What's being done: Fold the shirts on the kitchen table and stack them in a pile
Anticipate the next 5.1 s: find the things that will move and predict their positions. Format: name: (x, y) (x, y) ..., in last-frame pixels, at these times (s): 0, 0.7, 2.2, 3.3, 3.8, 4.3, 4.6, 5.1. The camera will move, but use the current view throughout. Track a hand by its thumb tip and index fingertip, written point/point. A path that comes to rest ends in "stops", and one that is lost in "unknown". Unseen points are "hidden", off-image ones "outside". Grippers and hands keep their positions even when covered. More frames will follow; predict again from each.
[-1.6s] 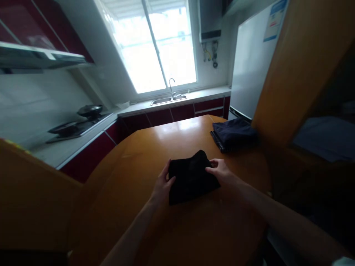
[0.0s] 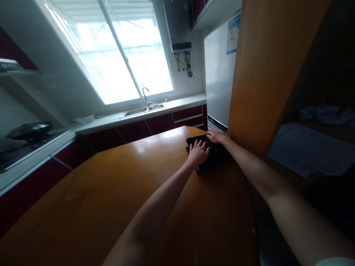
black shirt: (210, 148) (213, 144) (213, 144) (213, 144) (210, 143) (210, 145) (189, 157) (166, 199)
left hand: (209, 148)/(207, 141) (167, 163)/(163, 156) (144, 212)/(146, 198) (136, 208)/(132, 219) (139, 208)/(134, 219) (137, 208)/(134, 221) (126, 206)/(134, 197) (131, 205)/(132, 196)
right hand: (206, 135)/(206, 132) (182, 151)/(180, 143) (146, 211)/(144, 198) (149, 200)/(145, 199) (206, 159)/(201, 147) (204, 149)/(204, 148) (155, 182)/(161, 188) (166, 190)/(163, 187)

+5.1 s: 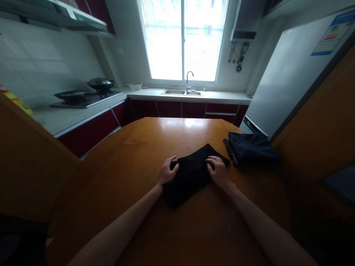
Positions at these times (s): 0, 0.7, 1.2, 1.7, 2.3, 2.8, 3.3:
black shirt: (193, 173) (180, 175) (183, 168) (185, 157) (181, 161) (183, 164) (178, 162)
left hand: (177, 164)/(177, 158) (166, 163)/(167, 156) (183, 172)/(188, 168) (171, 145)/(172, 140) (168, 146)/(167, 150) (170, 159)/(165, 154) (155, 125)/(156, 126)
right hand: (208, 164)/(205, 161) (205, 172)/(202, 169) (218, 163)/(213, 161) (218, 164)/(214, 161) (204, 174)/(200, 171) (204, 174)/(199, 172) (203, 174)/(199, 174)

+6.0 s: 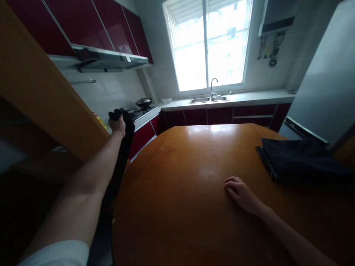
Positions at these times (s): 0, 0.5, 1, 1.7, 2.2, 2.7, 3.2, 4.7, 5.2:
black shirt: (123, 151) (162, 128) (156, 155) (154, 158) stops
navy blue shirt: (302, 157) (302, 157) (302, 157) (301, 152) (286, 158) (217, 175) (202, 180) (196, 207) (189, 207)
left hand: (122, 111)/(122, 115) (147, 147)/(142, 148) (129, 186)/(131, 180) (209, 181)/(213, 182) (204, 176)/(207, 175) (209, 184)/(213, 180) (178, 162)/(171, 154) (205, 198)/(213, 186) (194, 188)/(192, 179)
right hand: (228, 188)/(225, 190) (228, 190)/(225, 192) (228, 190)/(224, 191) (281, 161)/(289, 156) (260, 166)/(262, 159) (238, 174)/(234, 168) (232, 188)/(228, 187) (228, 184)/(223, 175) (222, 196)/(217, 197)

